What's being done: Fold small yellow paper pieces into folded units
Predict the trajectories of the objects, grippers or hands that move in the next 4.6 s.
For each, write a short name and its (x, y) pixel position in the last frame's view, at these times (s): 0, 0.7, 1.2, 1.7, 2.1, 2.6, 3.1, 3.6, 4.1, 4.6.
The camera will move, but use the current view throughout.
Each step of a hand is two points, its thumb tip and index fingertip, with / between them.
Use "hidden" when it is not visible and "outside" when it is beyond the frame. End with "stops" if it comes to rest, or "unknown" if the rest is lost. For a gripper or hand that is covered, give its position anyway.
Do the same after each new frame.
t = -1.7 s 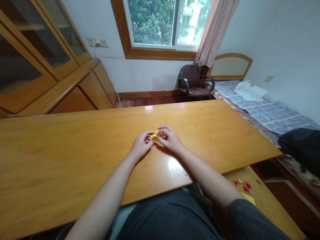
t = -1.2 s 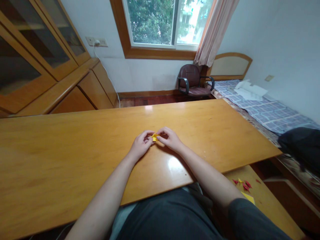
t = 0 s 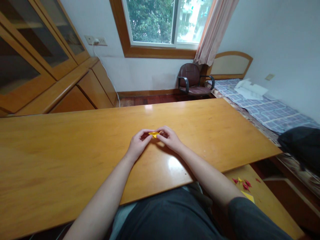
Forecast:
right hand: (157, 136)/(156, 133) (155, 141)/(156, 135) (156, 139)/(156, 134) (157, 137)/(156, 136) (158, 137)/(157, 137) (157, 137)/(156, 136) (159, 136)/(158, 136) (155, 144)/(157, 142) (158, 137)/(157, 134) (158, 136)/(159, 133)

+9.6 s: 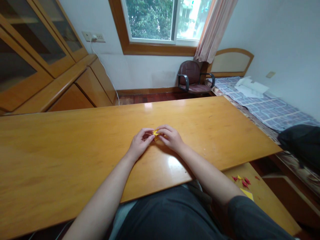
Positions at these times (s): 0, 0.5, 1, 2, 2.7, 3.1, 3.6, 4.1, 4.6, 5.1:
right hand: (159, 136)/(156, 136) (159, 134)/(157, 134) (161, 134)/(159, 134) (160, 134)/(158, 135) (158, 134)/(158, 132) (158, 134)/(158, 131) (159, 132)/(159, 128) (160, 134)/(159, 133) stops

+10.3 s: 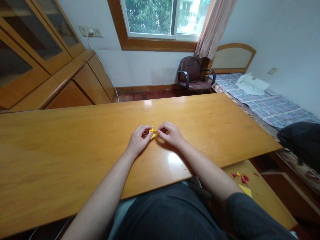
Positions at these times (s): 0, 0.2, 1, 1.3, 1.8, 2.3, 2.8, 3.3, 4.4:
right hand: (159, 131)/(159, 133) (158, 132)/(158, 134) (156, 131)/(156, 131) (154, 134)/(155, 129) (154, 134)/(157, 125) (154, 137)/(155, 129) (152, 137)/(156, 131) (155, 134)/(155, 133) (153, 134)/(155, 133)

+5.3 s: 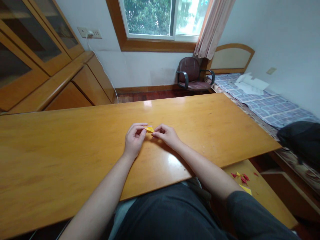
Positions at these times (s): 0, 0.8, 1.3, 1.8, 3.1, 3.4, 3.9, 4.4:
small yellow origami piece: (150, 130) (150, 130) (151, 131) (151, 130) (152, 134) (151, 132) (151, 133) (153, 136)
left hand: (146, 130)/(147, 130) (149, 131)/(149, 131) (149, 132)/(149, 132) (148, 132)/(149, 131) (148, 134)/(150, 134) (146, 133)/(148, 132) (148, 134)/(150, 133) (152, 136)/(152, 135)

